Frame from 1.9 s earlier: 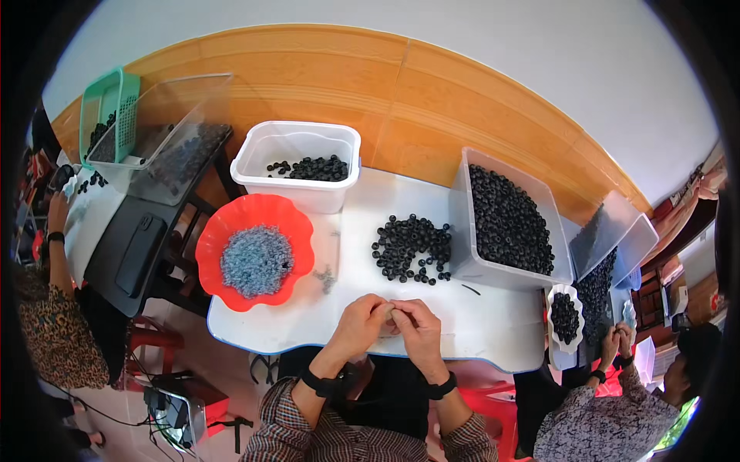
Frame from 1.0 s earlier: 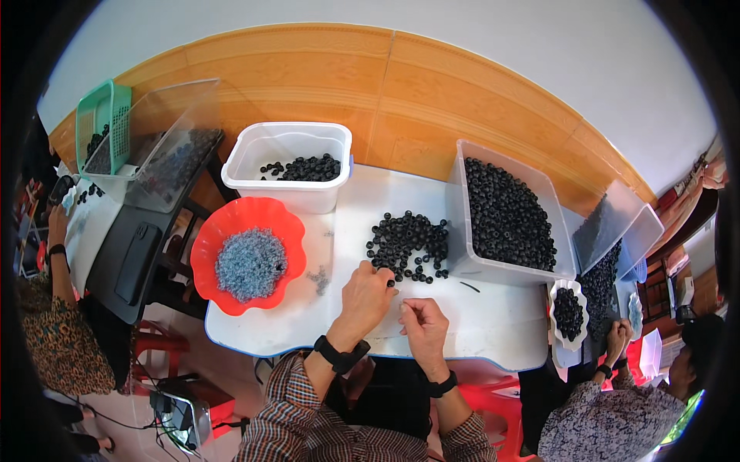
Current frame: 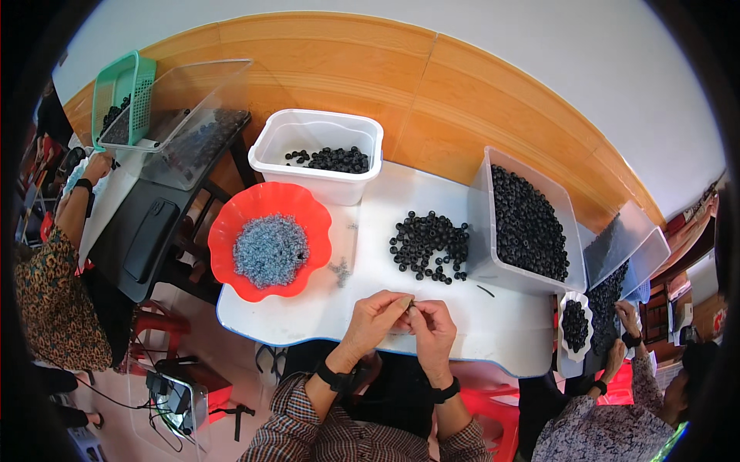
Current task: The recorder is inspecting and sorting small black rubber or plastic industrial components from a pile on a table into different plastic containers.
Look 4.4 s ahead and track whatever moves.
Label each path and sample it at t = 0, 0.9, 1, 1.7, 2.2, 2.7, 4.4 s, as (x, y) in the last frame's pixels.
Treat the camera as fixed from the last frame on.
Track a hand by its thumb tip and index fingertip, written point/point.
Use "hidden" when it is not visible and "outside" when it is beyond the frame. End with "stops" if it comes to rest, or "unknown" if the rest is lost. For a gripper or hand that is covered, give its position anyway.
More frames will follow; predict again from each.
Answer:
small black round component: (410, 304) (391, 299) (392, 299) (392, 301) (394, 306) (391, 303) (388, 305)
left hand: (404, 302)/(411, 297) (381, 293)/(395, 291) (380, 292)/(394, 291) (382, 292)/(393, 293) stops
right hand: (412, 311)/(415, 306) (407, 311)/(407, 303) (405, 311)/(405, 302) (402, 309)/(402, 300) (402, 311)/(403, 305) (412, 290)/(410, 280) (411, 283)/(412, 276)

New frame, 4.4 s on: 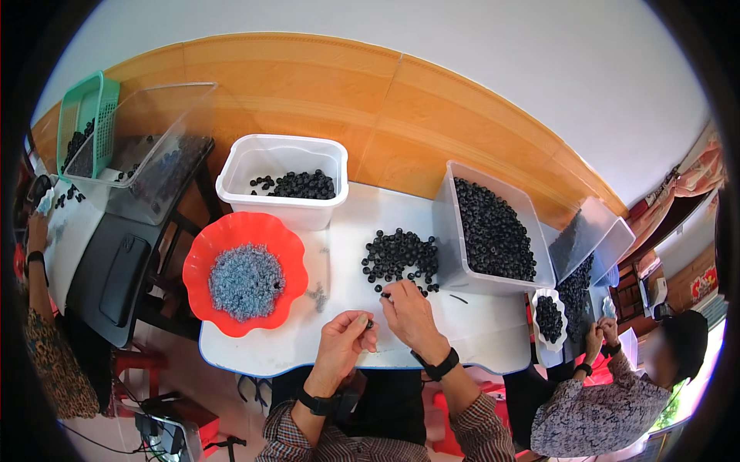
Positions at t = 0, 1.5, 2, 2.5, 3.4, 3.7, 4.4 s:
small black round component: (385, 295) (380, 321) hidden hidden hidden hidden hidden
small black round component: hidden hidden hidden (387, 287) (384, 312) (385, 326) hidden
left hand: (362, 317)/(371, 315) (375, 321)/(378, 329) (359, 314)/(368, 308) (370, 321)/(373, 313) (365, 316)/(368, 306) (371, 326)/(370, 321) (381, 343)/(375, 348)
right hand: (388, 300)/(388, 293) (387, 327)/(385, 318) (398, 310)/(396, 305) (392, 294)/(393, 284) (384, 319)/(386, 312) (386, 333)/(387, 324) (385, 354)/(382, 341)

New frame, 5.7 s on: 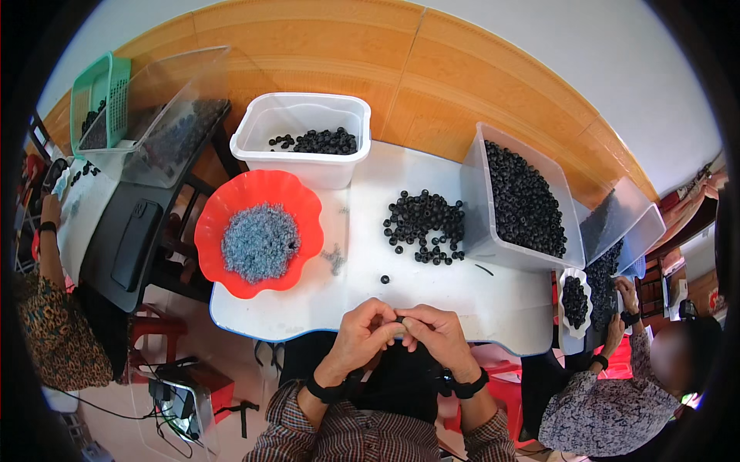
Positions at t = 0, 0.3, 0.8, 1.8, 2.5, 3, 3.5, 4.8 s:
small black round component: (385, 280) (385, 280) (385, 280) (383, 280) (387, 281) (382, 288) (387, 298) (381, 302)
small black round component: (400, 319) (400, 323) (423, 284) (427, 277) stops
left hand: (398, 324)/(391, 321) (402, 329)/(393, 326) (383, 311)/(380, 317) (383, 290)/(382, 282) (383, 286)/(383, 277) (379, 292)/(385, 279) (380, 295)/(389, 284) (369, 298)/(383, 290)
right hand: (409, 321)/(396, 312) (410, 321)/(398, 316) (424, 288)/(424, 279) (409, 299)/(404, 292) (399, 288)/(393, 282) (405, 293)/(398, 285) (405, 302)/(398, 293) (410, 306)/(403, 296)

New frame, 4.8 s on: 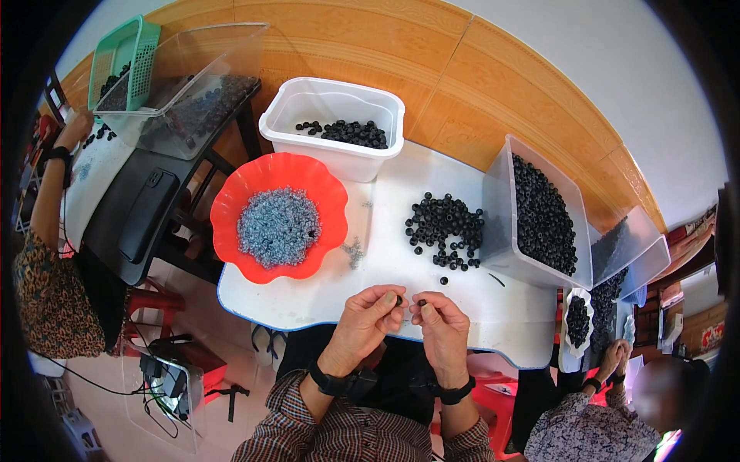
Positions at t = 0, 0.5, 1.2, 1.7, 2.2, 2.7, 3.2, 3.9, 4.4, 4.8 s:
small black round component: (399, 300) (400, 299) (406, 305) (405, 306) (406, 306) (406, 311) (404, 313) (401, 317) (410, 311) hidden
small black round component: (422, 303) (421, 305) (414, 304) (412, 305) (413, 306) (411, 309) (407, 313) (401, 317) (411, 310) hidden
left hand: (386, 295)/(401, 289) (388, 297)/(401, 287) (393, 301)/(406, 294) (394, 301)/(404, 295) (394, 303)/(406, 295) (399, 304)/(407, 303) (404, 310)/(410, 306) (389, 305)/(403, 308) (403, 297)/(412, 305) (394, 192)/(403, 208)
right hand: (426, 308)/(420, 297) (423, 311)/(420, 300) (416, 310)/(415, 297) (413, 310)/(411, 298) (414, 309)/(414, 300) (414, 312)/(415, 304) (411, 320)/(411, 315) (415, 326)/(416, 313) (402, 318)/(405, 297) (425, 299)/(426, 289)

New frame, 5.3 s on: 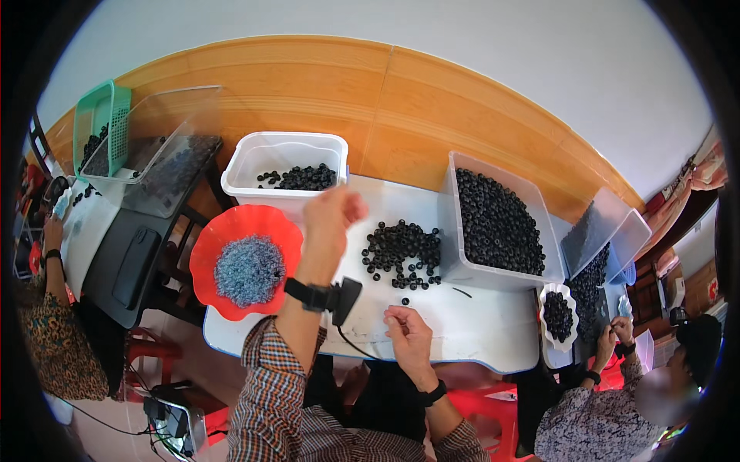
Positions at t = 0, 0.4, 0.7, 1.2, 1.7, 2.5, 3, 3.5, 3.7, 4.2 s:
small black round component: hidden hidden hidden hidden hidden (385, 321) (386, 322) (372, 326) (370, 328) hidden
left hand: (344, 183)/(353, 191) (410, 276)/(414, 274) (407, 278)/(408, 271) (403, 277)/(403, 273) (387, 312)/(385, 317) (379, 315)/(383, 317) (375, 321)/(380, 317) (364, 322)/(370, 320) (361, 324)/(367, 321) (360, 330)/(365, 327)
right hand: (390, 319)/(390, 310) (390, 320)/(389, 313) (390, 320)/(390, 313) (391, 320)/(391, 312) (387, 326)/(388, 313) (386, 329)/(388, 318) (386, 329)/(388, 319) (373, 336)/(379, 326) (371, 334)/(377, 326) (366, 339)/(375, 335)

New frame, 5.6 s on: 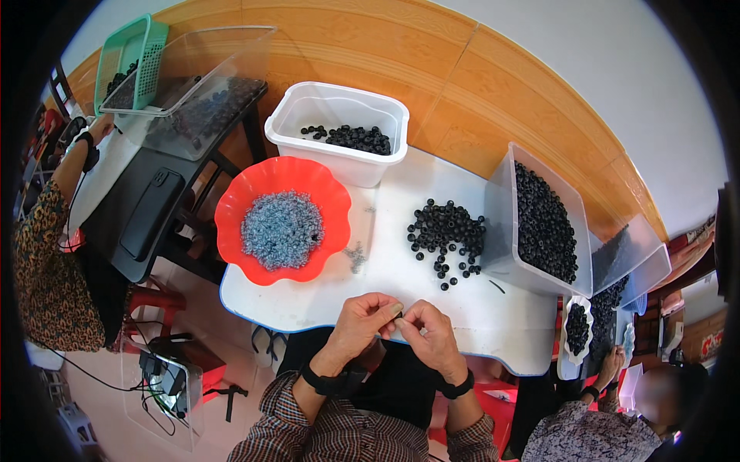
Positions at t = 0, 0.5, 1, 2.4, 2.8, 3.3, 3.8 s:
small black round component: (399, 315) (398, 313) (398, 313) (374, 310) (360, 308) stops
left hand: (396, 306)/(400, 308) (397, 301)/(399, 307) (400, 302)/(400, 307) (370, 305)/(378, 304) (354, 304)/(363, 302) stops
right hand: (400, 322)/(407, 321) (399, 318)/(407, 315) (399, 318)/(409, 318) (421, 283)/(421, 277) (369, 284)/(371, 276) (371, 275)/(379, 272) (408, 286)/(408, 280)

